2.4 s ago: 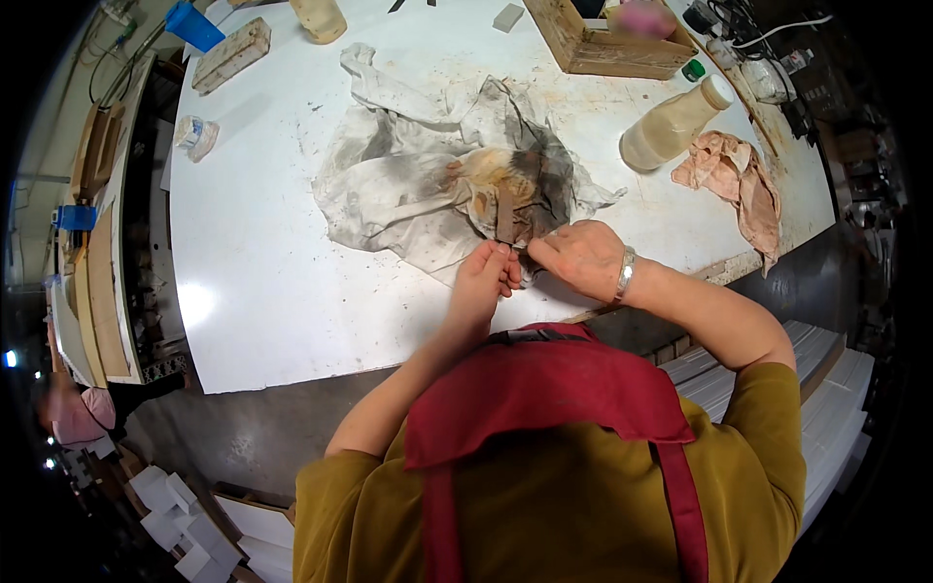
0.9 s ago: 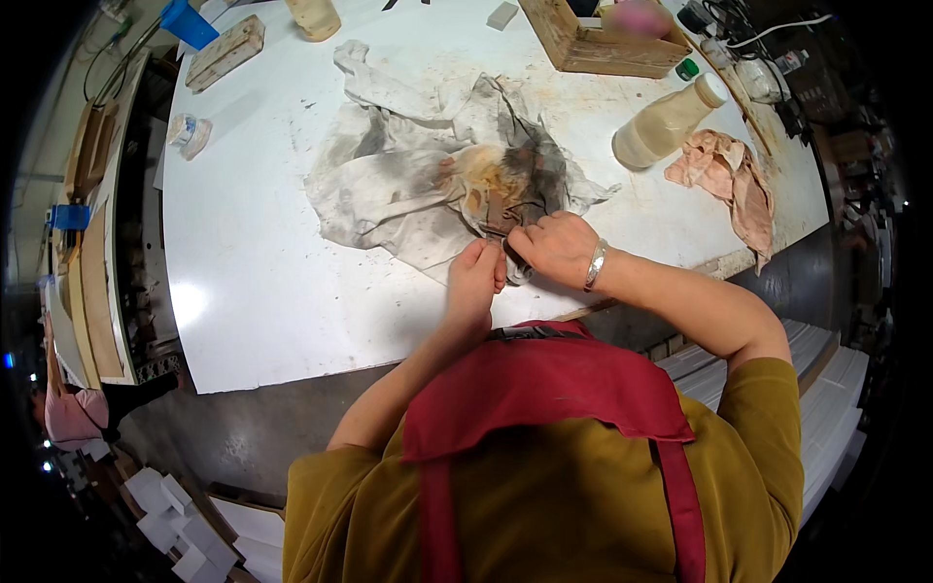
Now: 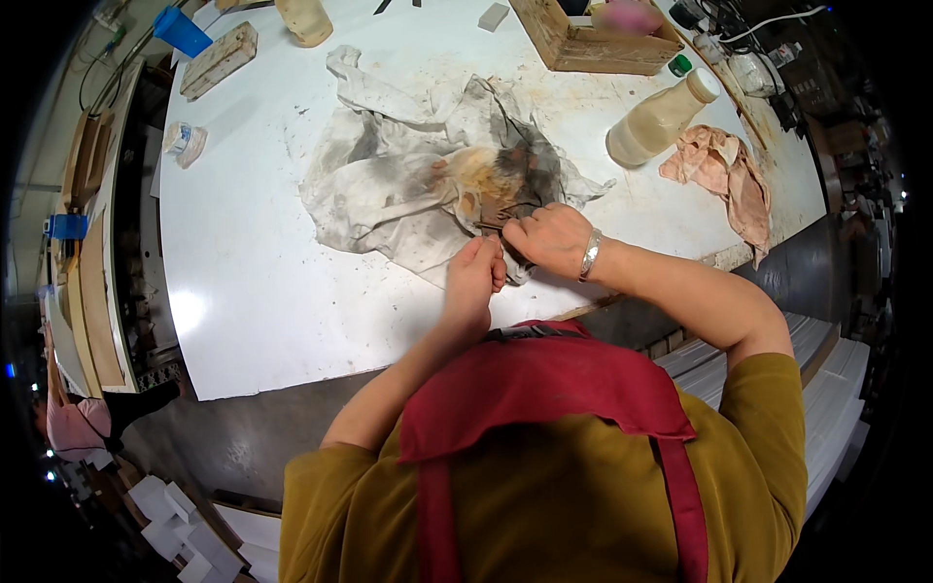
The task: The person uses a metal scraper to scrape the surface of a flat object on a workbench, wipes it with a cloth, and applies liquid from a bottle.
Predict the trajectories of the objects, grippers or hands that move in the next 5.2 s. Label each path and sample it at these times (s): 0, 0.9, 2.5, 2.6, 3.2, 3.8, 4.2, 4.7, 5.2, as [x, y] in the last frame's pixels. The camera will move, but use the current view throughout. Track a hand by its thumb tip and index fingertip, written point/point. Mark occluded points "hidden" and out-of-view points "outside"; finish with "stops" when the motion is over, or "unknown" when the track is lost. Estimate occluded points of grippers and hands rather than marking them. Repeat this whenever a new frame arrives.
rusty flat metal strip: [490, 216] [496, 227] [496, 233] [499, 235] [495, 228] [480, 231] stops
metal scraper blade: [494, 227] hidden [530, 194] [530, 193] [528, 226] [508, 250] [495, 260] [489, 252] [487, 249]
left hand: [494, 239]/[497, 257] [497, 247]/[498, 266] [487, 252]/[499, 268] [490, 253]/[500, 270] [492, 262]/[490, 252] [473, 260]/[474, 274] [478, 258]/[483, 269] [472, 256]/[474, 271] [471, 258]/[471, 273]
right hand: [526, 243]/[527, 237] [523, 223]/[521, 214] [550, 213]/[556, 207] [551, 215]/[556, 209] [549, 244]/[554, 238] [532, 264]/[536, 257] [522, 272]/[524, 267] [519, 267]/[523, 261] [518, 263]/[519, 257]

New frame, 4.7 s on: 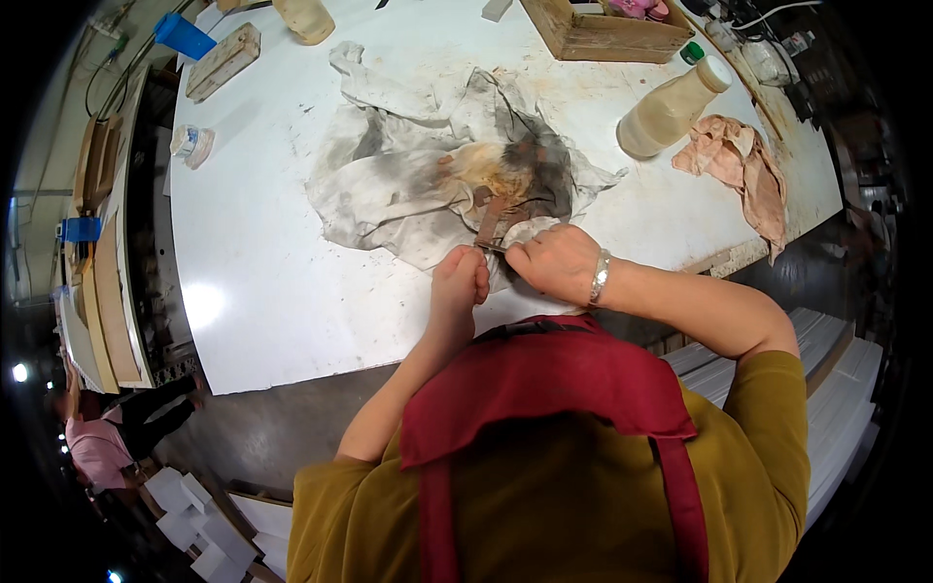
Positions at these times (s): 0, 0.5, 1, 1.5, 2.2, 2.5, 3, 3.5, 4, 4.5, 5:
rusty flat metal strip: [488, 223] [490, 223] [481, 223] [457, 213] [484, 226] [483, 234] [487, 244] [495, 248] [493, 251] [492, 252] [455, 229]
metal scraper blade: [496, 248] [493, 245] hidden hidden hidden [495, 240] [496, 233] [498, 226] [501, 231] [500, 230] [544, 182]
left hand: [479, 252]/[480, 267] [477, 254]/[477, 270] [471, 248]/[473, 266] [446, 243]/[445, 258] [477, 256]/[473, 274] [475, 262]/[471, 283] [477, 271]/[473, 293] [491, 274]/[490, 291] [491, 278]/[489, 293] [489, 280]/[487, 298] [448, 270]/[452, 291]
right hand: [526, 263]/[531, 257] [525, 259]/[526, 253] [498, 251]/[506, 246] [485, 247]/[488, 239] [510, 248]/[513, 242] [529, 254]/[531, 248] [543, 245]/[540, 235] [531, 244]/[530, 237] [535, 247]/[537, 242] [533, 246]/[534, 240] [560, 199]/[573, 204]

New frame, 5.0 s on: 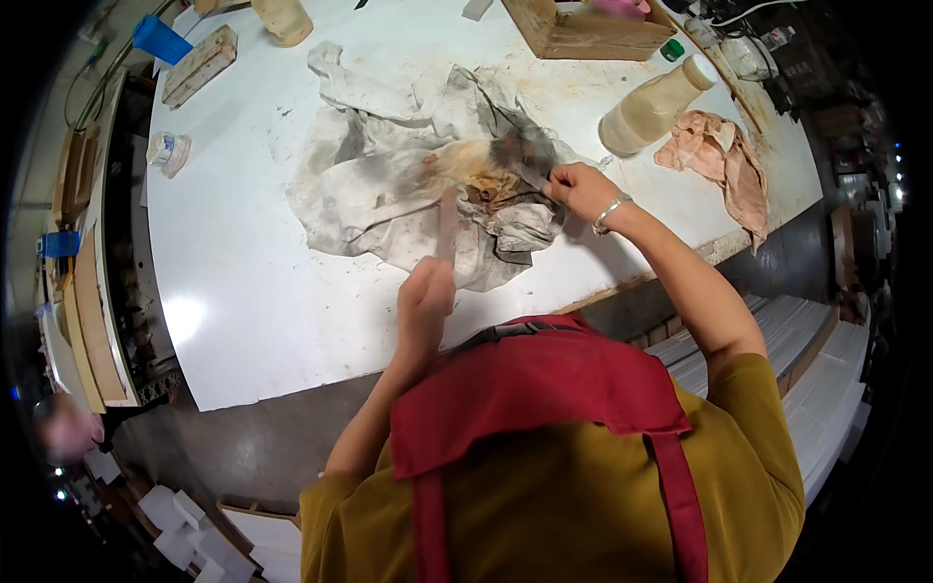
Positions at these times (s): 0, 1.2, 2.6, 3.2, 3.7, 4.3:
rusty flat metal strip: [446, 226] [499, 191] [496, 189] [498, 180] [491, 181] [453, 189]
metal scraper blade: [534, 178] [597, 186] [597, 186] [597, 186] [597, 186] hidden
large clear bottle with white cap: [652, 108] [649, 102] [621, 155] [631, 155] [607, 129] [622, 77]
left hand: [440, 268]/[445, 288] [481, 216]/[483, 237] [504, 204]/[499, 218] [487, 212]/[490, 206] [472, 197]/[460, 212] [440, 204]/[439, 220]
right hand: [548, 194]/[561, 200] [650, 112]/[682, 86] [583, 172]/[568, 151] [595, 176]/[582, 155] [591, 141]/[588, 105] [634, 146]/[642, 132]

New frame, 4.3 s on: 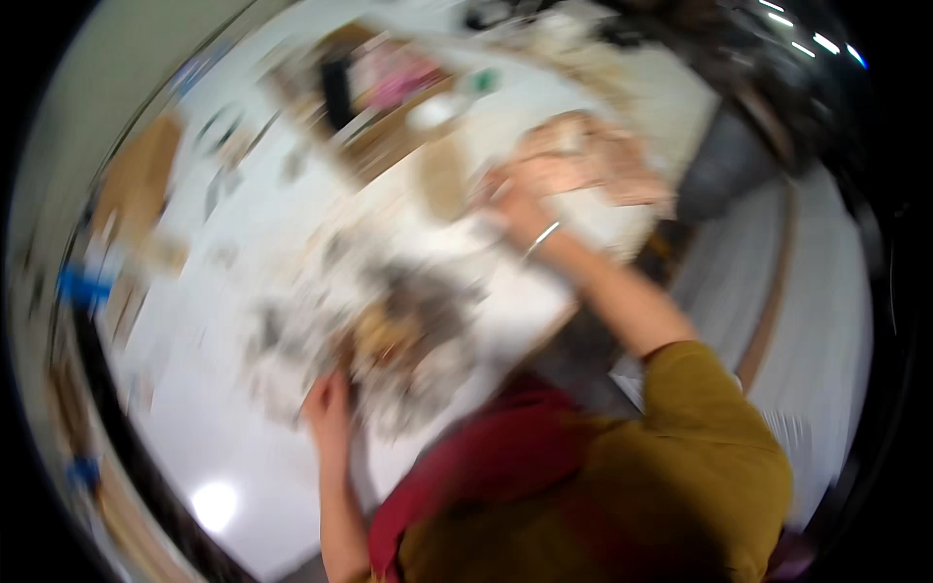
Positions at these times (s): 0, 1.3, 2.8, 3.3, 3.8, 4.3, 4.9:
rusty flat metal strip: [344, 354] [361, 336] [337, 355] [340, 364] [354, 372] [313, 344] [314, 365]
metal scraper blade: hidden [476, 298] [468, 310] [503, 208] [511, 183] stops
stained white cloth: [364, 329] [364, 329] [364, 329] [364, 329] [361, 344] [363, 338] [337, 343]
left hand: [340, 372]/[348, 383] [346, 368]/[350, 380] [326, 379]/[333, 397] [328, 392]/[339, 404] [345, 401]/[358, 407] [307, 377]/[322, 383] [313, 398]/[328, 398]
right hand: [475, 217]/[477, 196] [484, 295]/[493, 293] [491, 303]/[496, 304] [518, 208]/[521, 211] [471, 292]/[474, 263] [426, 273]/[430, 256] [382, 297]/[380, 303]

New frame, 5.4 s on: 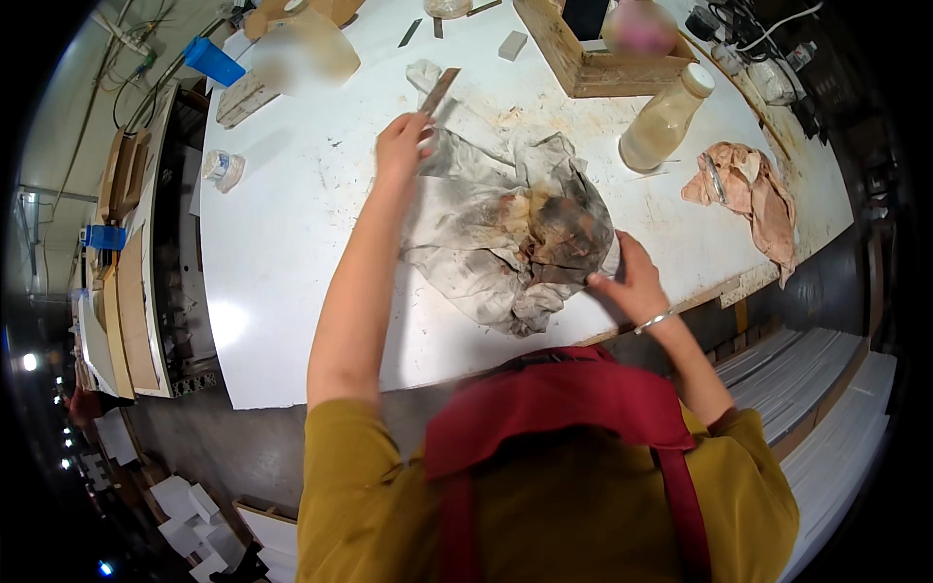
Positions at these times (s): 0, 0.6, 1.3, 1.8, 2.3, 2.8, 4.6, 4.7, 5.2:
rusty flat metal strip: [437, 93] [514, 256] [478, 245] [526, 235] [542, 257] [552, 247] [548, 242] [547, 242] [526, 242]
large clear bottle with white cap: [662, 122] [662, 122] [662, 122] [662, 122] [662, 122] [662, 122] [658, 220] [657, 221] [655, 114]
stained white cloth: [507, 227] [488, 224] [476, 231] [493, 228] [497, 225] [519, 228] stops
left hand: [419, 115]/[429, 118] [468, 280]/[484, 280] [452, 278]/[467, 278] [505, 264]/[515, 270] [536, 286]/[535, 301] [540, 281]/[540, 299] [532, 274]/[542, 263] [532, 274]/[542, 263] [512, 267]/[512, 282]
right hand: [594, 277]/[621, 232] [571, 244]/[553, 235] [539, 261]/[546, 226] [576, 271]/[583, 254] [559, 249]/[563, 243] [680, 109]/[712, 90] [609, 238]/[602, 216] [608, 240]/[603, 217] [639, 92]/[647, 70]

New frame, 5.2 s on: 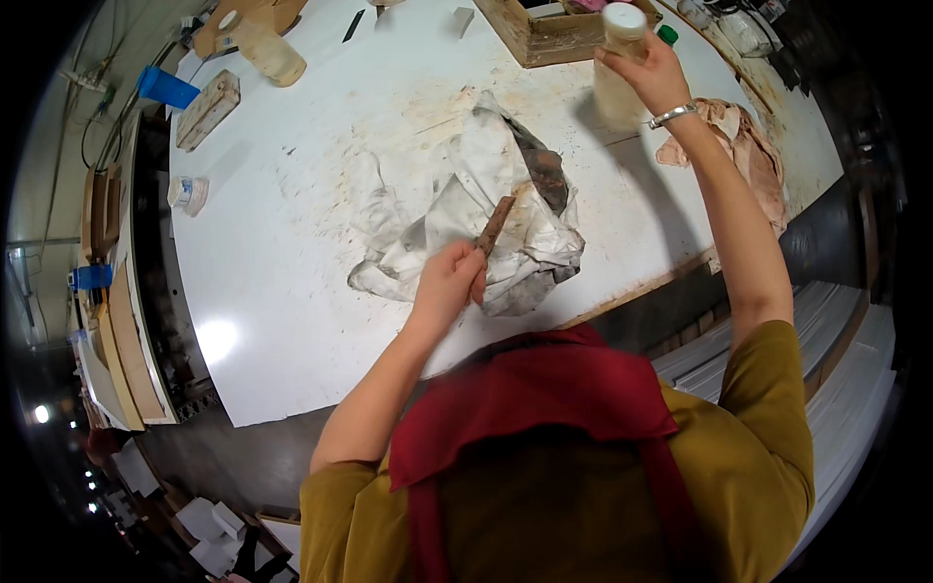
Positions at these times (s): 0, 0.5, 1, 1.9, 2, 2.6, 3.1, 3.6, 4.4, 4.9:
rusty flat metal strip: [494, 226] [508, 237] [527, 233] [553, 237] stops
metal scraper blade: [693, 138] [693, 138] [667, 156] [588, 209] [589, 213] [585, 222] [575, 239] [577, 244] [567, 257] [565, 260]
large clear bottle with white cap: [621, 76] [662, 75] stops
left hand: [481, 254]/[483, 270] [491, 272]/[500, 286] [511, 263]/[517, 273] [540, 269]/[545, 284] stops
right hand: [601, 54]/[609, 30] [732, 130]/[728, 130] [694, 153]/[695, 152] [602, 220]/[604, 219] [600, 224]/[602, 221] [593, 250]/[599, 247] [590, 241]/[595, 241] [591, 245]/[595, 242] [581, 266]/[587, 263] [577, 272]/[582, 272]

